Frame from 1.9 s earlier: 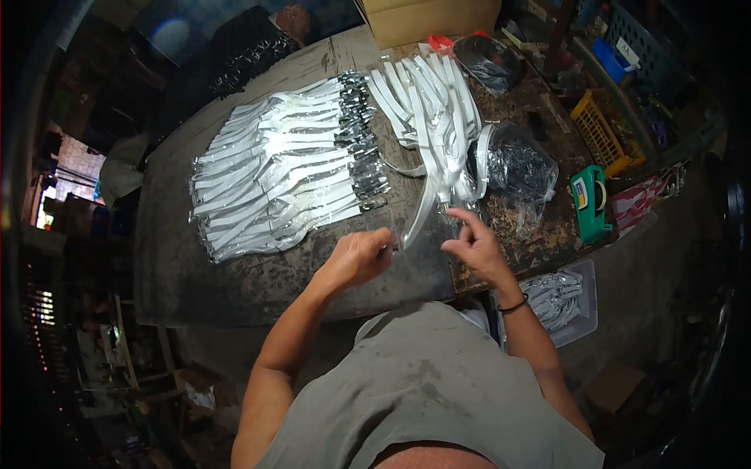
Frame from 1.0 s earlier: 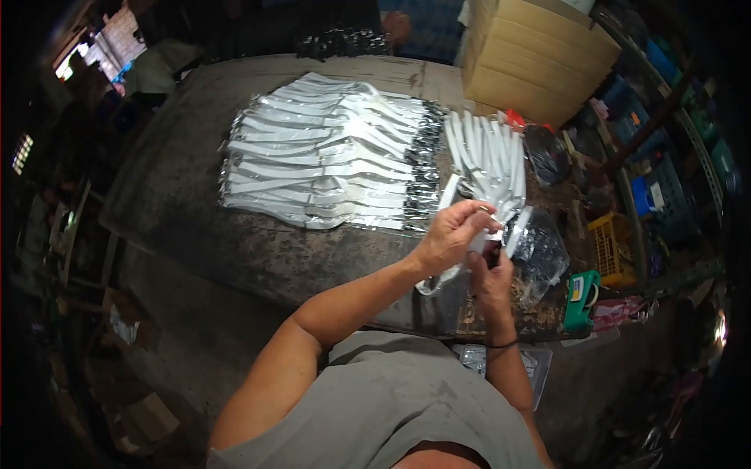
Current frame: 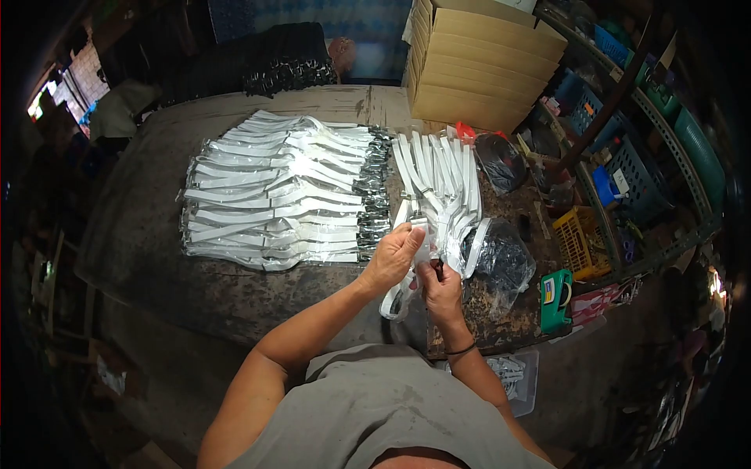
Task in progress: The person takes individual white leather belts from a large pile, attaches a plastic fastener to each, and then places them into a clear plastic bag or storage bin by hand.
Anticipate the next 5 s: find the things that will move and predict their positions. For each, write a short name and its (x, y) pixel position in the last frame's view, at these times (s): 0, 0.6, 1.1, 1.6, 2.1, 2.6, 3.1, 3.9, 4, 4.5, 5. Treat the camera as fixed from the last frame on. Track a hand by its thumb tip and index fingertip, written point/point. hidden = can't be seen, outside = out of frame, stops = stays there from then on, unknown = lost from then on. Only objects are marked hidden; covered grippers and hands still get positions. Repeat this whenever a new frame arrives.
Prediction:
white belt in clear sleeve: (401, 287) (396, 298) (393, 297) (384, 300) (379, 306) (380, 306) (376, 307) (382, 319) stops
black plastic hang tab: (438, 270) (488, 245) (471, 226) (475, 236) (443, 245) (445, 244) (445, 259) (453, 256) stops
left hand: (423, 235)/(430, 240) (430, 263)/(436, 260) (438, 253)/(447, 233) (432, 236)/(439, 238) (435, 248)/(437, 229) (435, 249)/(440, 235) (440, 262)/(444, 262) (435, 270)/(439, 271) (434, 272)/(435, 274) (433, 273)/(430, 272) (435, 269)/(435, 254)
right hand: (422, 260)/(417, 267) (466, 239)/(464, 238) (447, 224)/(446, 226) (481, 232)/(461, 242) (452, 250)/(457, 248) (462, 247)/(468, 245) (473, 236)/(461, 252) (454, 253)/(452, 267) (452, 253)/(450, 269) (442, 254)/(446, 267) (451, 249)/(446, 272)

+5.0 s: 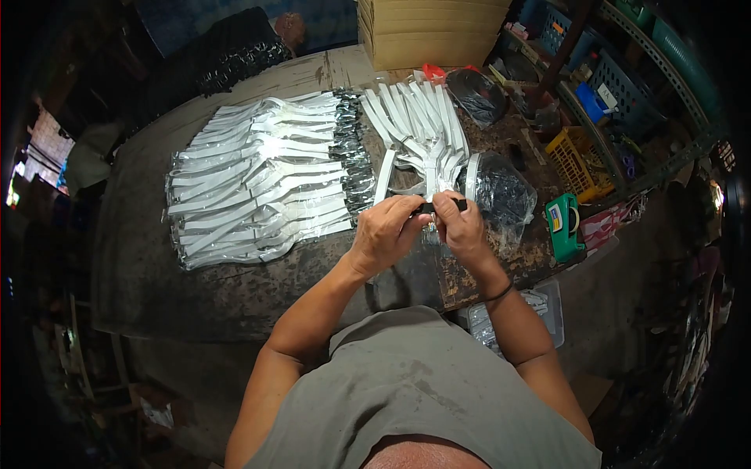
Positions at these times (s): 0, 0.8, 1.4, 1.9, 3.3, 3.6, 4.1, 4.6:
white belt in clear sleeve: (378, 284) (378, 287) (376, 275) (403, 268) (431, 282) (434, 253) (277, 274) (286, 275)
black plastic hang tab: (442, 206) (442, 210) (440, 201) (448, 192) hidden (581, 14) (400, 222) (384, 247)
left hand: (426, 219)/(422, 202) (429, 223)/(423, 208) (419, 231)/(425, 228) (429, 205)/(445, 214) (374, 327)/(429, 316) (379, 331)/(399, 321) (220, 307)/(221, 299) (247, 293)/(230, 267)
right hand: (438, 194)/(439, 220) (443, 200)/(446, 217) (448, 184)/(456, 189) (431, 199)/(435, 182) unknown

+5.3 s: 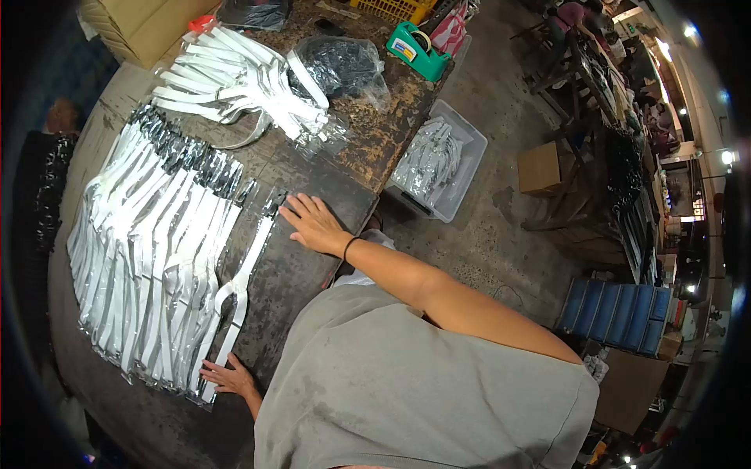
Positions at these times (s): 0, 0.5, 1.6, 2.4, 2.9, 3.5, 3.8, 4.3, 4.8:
white belt in clear sleeve: hidden hidden (272, 108) (268, 91) (292, 83) (278, 109) (288, 102) (266, 88) (312, 86)
black plastic hang tab: hidden hidden hidden hidden (367, 116) (308, 100) (318, 95) (310, 90) (327, 32)
left hand: (227, 353)/(202, 361) (242, 292)/(212, 292) (302, 134)/(276, 140) (299, 122)/(296, 117) (287, 109)/(273, 81) (255, 88)/(257, 91) (263, 78)/(263, 73) (286, 89)/(294, 101) (326, 101)/(318, 105)
right hand: (294, 235)/(285, 209) (346, 164)/(345, 158) (369, 84)/(366, 80) (390, 72)/(380, 67) (362, 121)/(361, 119) (292, 115)/(284, 106) (302, 107)/(296, 110) (296, 98)/(292, 102) (307, 49)/(308, 50)

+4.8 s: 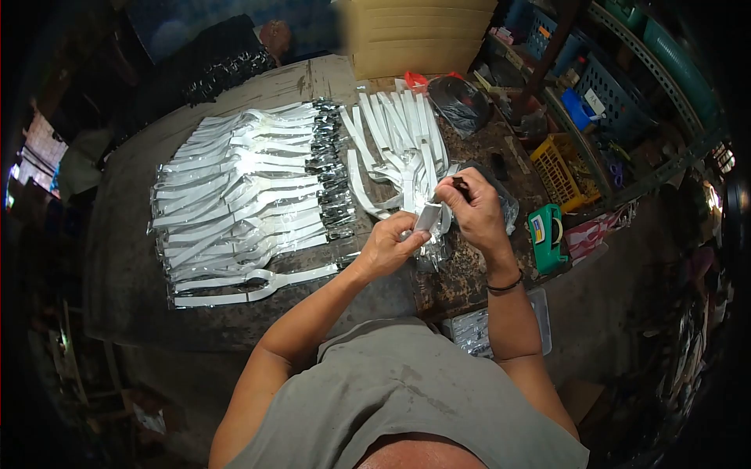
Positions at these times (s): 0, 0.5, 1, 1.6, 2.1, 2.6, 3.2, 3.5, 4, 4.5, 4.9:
white belt in clear sleeve: (425, 218) (393, 207) (378, 213) (375, 227) (379, 224) (387, 229) (387, 227) (392, 224) (396, 230) (382, 217) (394, 225)
black plastic hang tab: (461, 188) (465, 182) (438, 210) (439, 224) (440, 248) (445, 234) (442, 238) (449, 234) (455, 248) (448, 239) (459, 232)
left hand: (428, 236)/(423, 233) (433, 210)/(439, 211) (431, 215)/(430, 199) (438, 236)/(442, 224) (439, 257)/(441, 253) (434, 251)/(436, 251) (427, 249)/(422, 254) (442, 255)/(434, 235) (436, 264)/(435, 250) (433, 249)/(430, 234) (424, 267)/(425, 241)
right hand: (438, 191)/(440, 191) (446, 185)/(443, 184) (446, 216)/(452, 211) (445, 229)/(452, 227) (447, 218)/(433, 236) (448, 224)/(448, 241) (439, 232)/(444, 245) (457, 220)/(454, 241) (454, 236)/(451, 251) (446, 231)/(441, 244) (457, 221)/(465, 232)

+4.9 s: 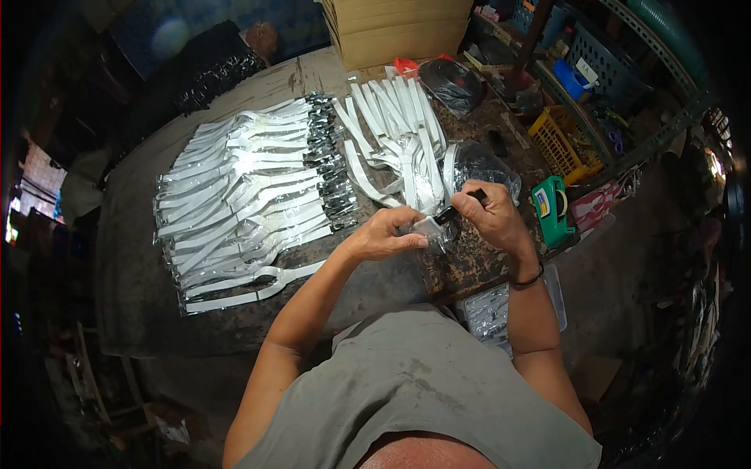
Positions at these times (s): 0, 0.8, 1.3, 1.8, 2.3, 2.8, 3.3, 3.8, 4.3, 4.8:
white belt in clear sleeve: (393, 206) (379, 202) (387, 204) (389, 206) (506, 309) (472, 279) (284, 260) (268, 289) (271, 288) (263, 293)
black plastic hang tab: (459, 205) (445, 175) (456, 191) (467, 193) (643, 167) (522, 154) (442, 154) (357, 253) stops
left hand: (427, 245)/(426, 220) (431, 204)/(436, 206) (444, 207)/(452, 217) (453, 225)/(466, 222) (438, 364)/(497, 353) (430, 336)/(461, 325) (234, 309)/(241, 299) (221, 281)/(209, 261) (270, 286)/(253, 269) (360, 269)/(356, 252)
right hand: (455, 194)/(464, 206) (450, 155)/(456, 159) (463, 165)/(465, 170) (465, 186)/(470, 181) (668, 145)/(666, 116) (670, 48)/(660, 37) (451, 138)/(455, 134) (358, 230)/(363, 224) (427, 256)/(428, 256) (495, 245)/(495, 243)

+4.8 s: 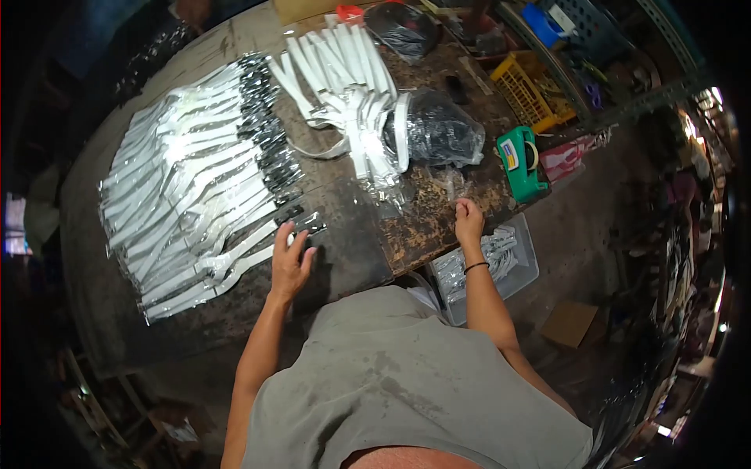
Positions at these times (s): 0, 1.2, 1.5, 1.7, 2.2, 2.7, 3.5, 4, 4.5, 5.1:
white belt in clear sleeve: hidden (356, 132) (344, 144) (323, 144) (332, 171) (324, 181) (324, 187) (290, 208) (286, 206) (289, 160)
black plastic hang tab: hidden hidden (474, 165) (477, 162) (377, 166) (365, 181) (360, 147) (378, 163) (425, 130) hidden
left hand: (310, 249)/(302, 231) (362, 170)/(373, 154) (336, 169)/(346, 155) (324, 151)/(323, 160) (329, 154)/(325, 132) (302, 137)/(315, 127) (363, 201)/(364, 203) (376, 220)/(366, 209) (397, 188)/(393, 183) (425, 164)/(420, 160)
right hand: (459, 204)/(458, 201) (486, 174)/(486, 174) (484, 161)/(487, 166) (493, 156)/(493, 161) (400, 175)/(387, 171) (341, 196)/(347, 199) (371, 146)/(365, 149) (378, 170)/(389, 169) (433, 146)/(431, 136) (218, 276)/(191, 182)

